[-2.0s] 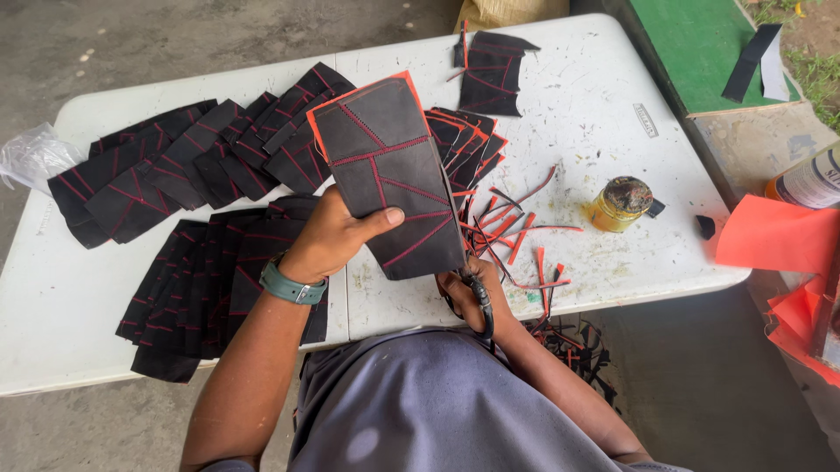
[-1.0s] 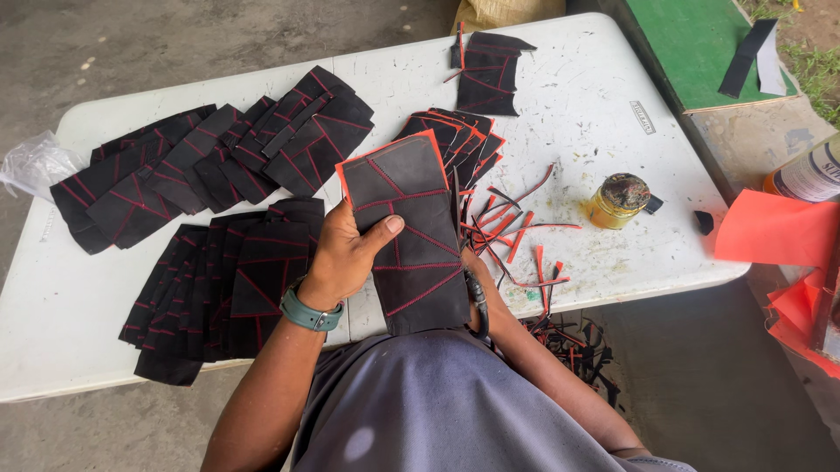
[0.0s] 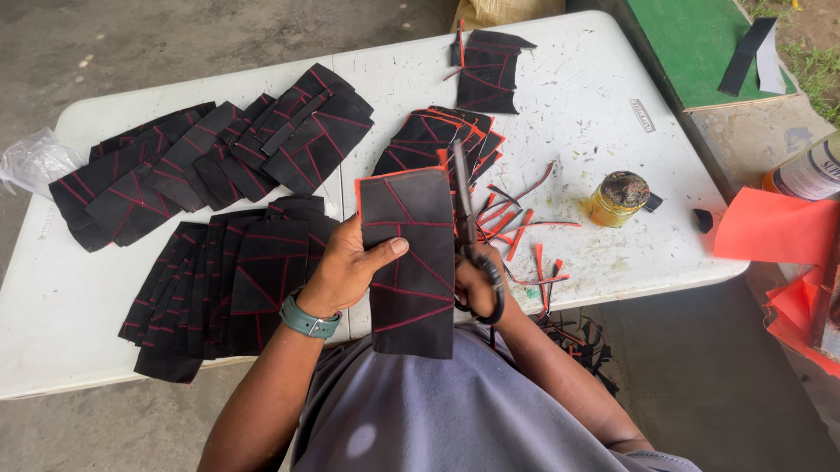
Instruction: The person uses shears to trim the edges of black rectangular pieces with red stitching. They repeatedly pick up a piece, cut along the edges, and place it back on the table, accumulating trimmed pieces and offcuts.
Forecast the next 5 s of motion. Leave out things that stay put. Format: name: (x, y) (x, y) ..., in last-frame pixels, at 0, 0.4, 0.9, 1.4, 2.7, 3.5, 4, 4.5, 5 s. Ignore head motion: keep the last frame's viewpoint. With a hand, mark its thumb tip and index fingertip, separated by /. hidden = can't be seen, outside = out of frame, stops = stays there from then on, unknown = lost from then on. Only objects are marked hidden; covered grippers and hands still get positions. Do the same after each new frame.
black-handled shears: (470, 239) (524, 193) (445, 249) (442, 250) (446, 245) (450, 258) (444, 263) (447, 260) (450, 259)
black piece with red patchwork stitching: (409, 262) (375, 272) (332, 191) (330, 198) (340, 196) (333, 132) (335, 135) (341, 137) (343, 139)
left hand: (406, 247)/(410, 210) (364, 248)/(364, 195) (405, 196)/(400, 170) (404, 199)/(393, 167) (404, 199)/(394, 176) (372, 198)/(371, 160) (376, 201)/(372, 169) (380, 200)/(375, 165) (386, 201)/(382, 176)
right hand: (449, 266)/(451, 278) (480, 218)/(455, 192) (424, 270)/(421, 260) (419, 268)/(422, 257) (426, 256)/(428, 270) (439, 290)/(430, 283) (425, 293)/(427, 281) (426, 290)/(434, 282) (426, 286)/(440, 285)

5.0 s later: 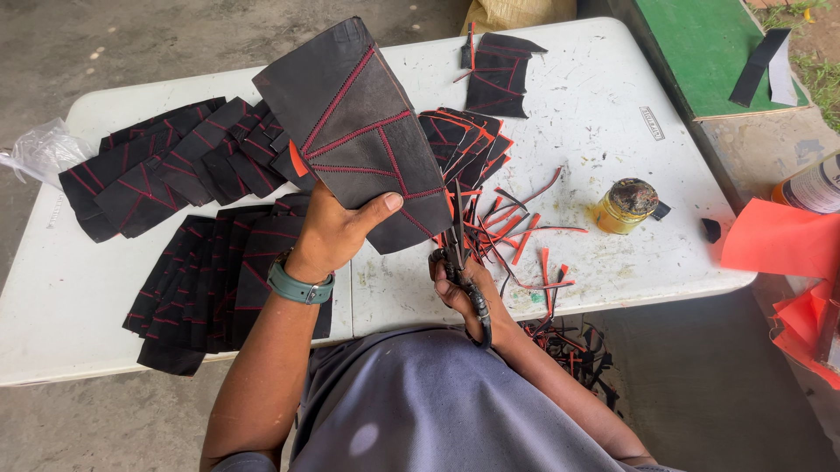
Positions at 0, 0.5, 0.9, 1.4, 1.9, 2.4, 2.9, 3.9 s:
black-handled shears: (457, 260) (458, 258) (456, 258) (455, 258) (462, 265) (463, 267) (467, 272) (473, 274)
black piece with red patchwork stitching: (357, 135) (361, 137) (360, 139) (362, 144) (380, 174) (381, 175) (397, 201) (410, 224)
left hand: (396, 199)/(394, 173) (396, 203)/(393, 175) (394, 204)/(390, 175) (383, 178)/(376, 141) (396, 204)/(393, 181) (394, 202)/(394, 175) (408, 226)/(409, 206) (408, 229)/(409, 194)
right hand: (432, 285)/(446, 284) (437, 286)/(450, 286) (440, 283)/(448, 288) (435, 281)/(443, 296) (439, 281)/(446, 289) (438, 281)/(446, 296) (437, 285)/(446, 290) (446, 273)/(450, 286)

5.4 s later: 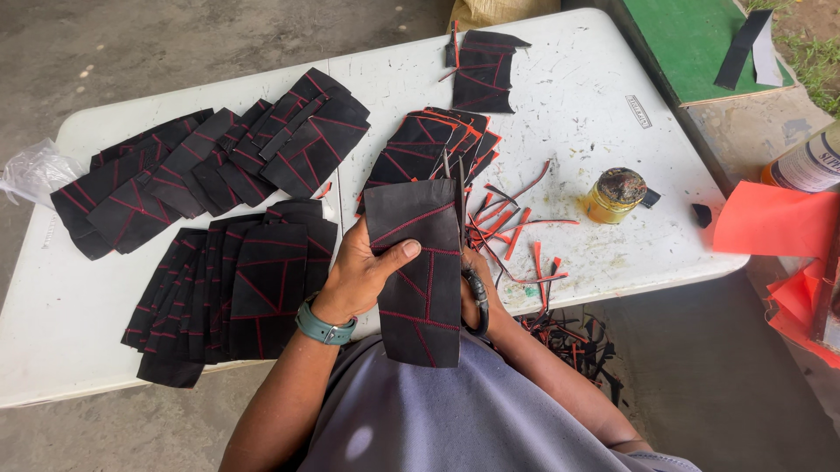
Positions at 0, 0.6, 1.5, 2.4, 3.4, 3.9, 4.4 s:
black-handled shears: (469, 256) (494, 229) (474, 263) (491, 242) (506, 241) stops
black piece with red patchwork stitching: (417, 271) (430, 271) (418, 251) (421, 262) (253, 291) stops
black piece with red zigzag stitching: (407, 157) (407, 157) (407, 157) (407, 157) (407, 157) (397, 161) (334, 136)
left hand: (415, 245)/(415, 210) (386, 197)/(400, 188) (410, 235)/(405, 199) (410, 239)/(420, 220) (382, 208)/(364, 187) (390, 200)/(365, 178) (368, 181)/(349, 178)
right hand: (441, 264)/(434, 256) (459, 268)/(452, 252) (450, 284)/(440, 264) (477, 264)/(472, 267) (486, 250)/(485, 268) (480, 252)/(483, 269) (472, 244)/(472, 254)

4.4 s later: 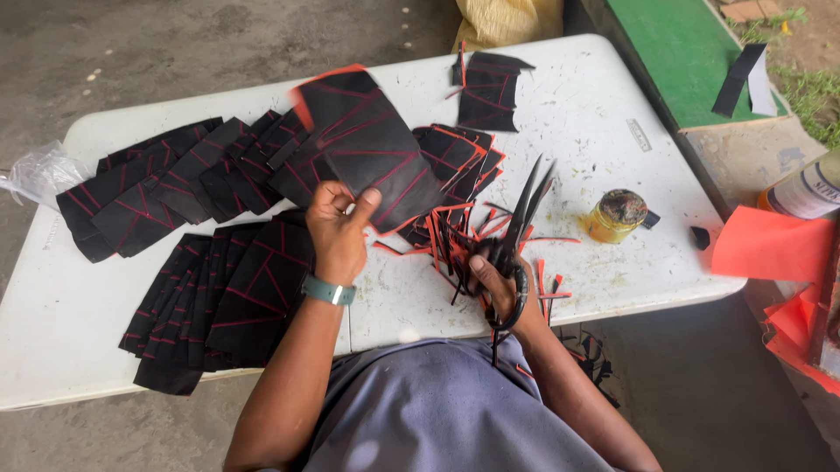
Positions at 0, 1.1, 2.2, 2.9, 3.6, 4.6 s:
black-handled shears: (508, 252) (445, 256) (446, 254) (449, 256) (466, 251) (455, 266)
black piece with red zigzag stitching: (365, 151) (350, 201) (355, 214) (360, 212) (412, 220) hidden
left hand: (376, 194)/(358, 190) (406, 200)/(396, 173) (408, 213)/(400, 190) (408, 216)/(400, 198) (422, 234)/(415, 210) (391, 209)/(392, 184)
right hand: (475, 258)/(475, 269) (426, 274)/(429, 264) (425, 270)/(425, 269) (431, 270)/(433, 291) (446, 262)/(446, 282) (433, 290)/(437, 280)

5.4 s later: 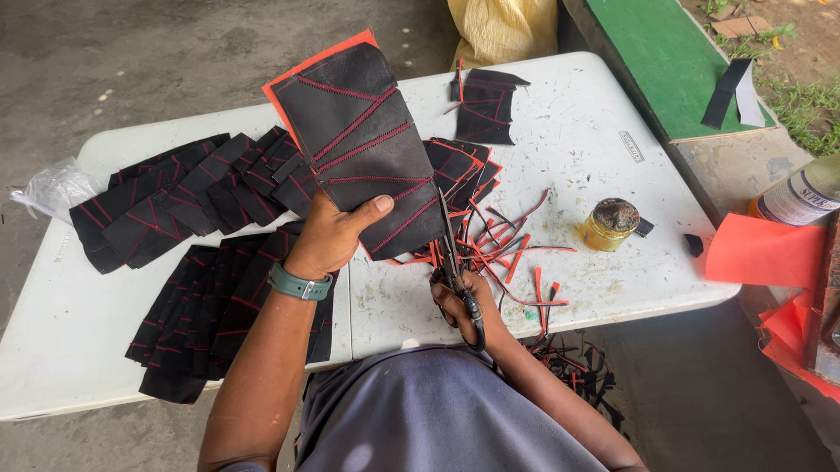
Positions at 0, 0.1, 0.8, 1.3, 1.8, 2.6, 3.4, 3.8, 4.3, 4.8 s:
black-handled shears: (453, 270) (454, 270) (456, 269) (457, 267) (459, 268) (461, 277) (463, 278) (466, 283) (467, 282) (467, 276)
black piece with red zigzag stitching: (360, 148) (373, 160) (379, 161) (383, 169) (388, 180) (393, 197) (406, 219) (410, 231) (415, 244) (419, 261)
left hand: (390, 205)/(389, 172) (396, 213)/(397, 182) (401, 208)/(401, 177) (404, 220)/(404, 185) (396, 210)/(398, 175) (399, 217)/(398, 189) (409, 235)/(410, 209) (405, 211)/(401, 183) (408, 223)/(409, 201) (413, 239)/(415, 216)
right hand: (435, 289)/(438, 298) (437, 291)/(438, 292) (438, 287)/(441, 306) (435, 286)/(442, 292) (437, 280)/(444, 304) (438, 290)/(440, 290) (440, 280)/(440, 294) (436, 287)/(431, 286) (432, 299)/(430, 287) (428, 292)/(427, 280)

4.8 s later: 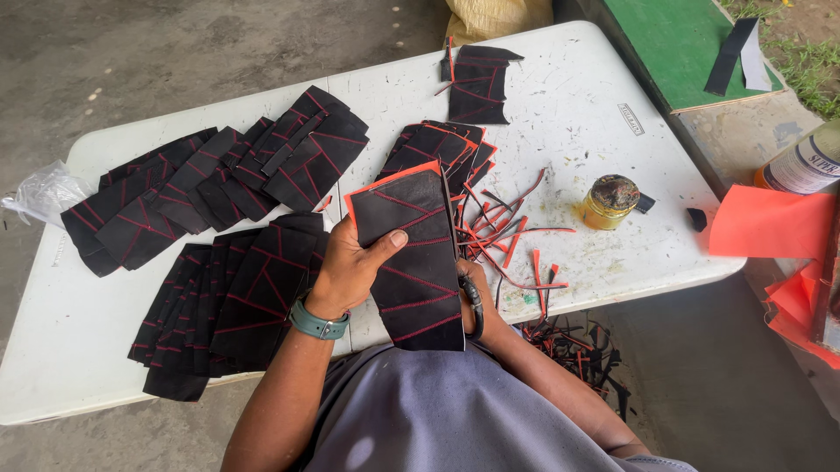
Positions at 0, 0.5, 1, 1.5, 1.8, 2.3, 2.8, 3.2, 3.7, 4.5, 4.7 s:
black-handled shears: (463, 269) (464, 255) (521, 207) (451, 243) (438, 254) (441, 254) (445, 249) (446, 249) (454, 250) (483, 221) (467, 230)
black piece with red zigzag stitching: (411, 257) (408, 276) (378, 256) (339, 186) (334, 191) (334, 195) (351, 208) (353, 208) (360, 228) (352, 190) (369, 191)
left hand: (404, 235)/(404, 211) (403, 249)/(408, 225) (377, 242)/(358, 189) (405, 202)/(392, 170) (404, 194)/(395, 178) (404, 197)/(398, 181) (417, 217)/(411, 199) (415, 219)/(409, 201) (422, 240)/(419, 226) (392, 259)/(401, 223) (383, 223)/(386, 200)
right hand: (424, 287)/(423, 275) (445, 274)/(446, 287) (483, 224)/(463, 201) (435, 266)/(431, 266) (418, 272)/(419, 260) (422, 267)/(426, 277) (428, 263)/(431, 270) (428, 267)/(428, 282) (434, 264)/(439, 284) (450, 245)/(451, 247) (430, 256)/(439, 259)

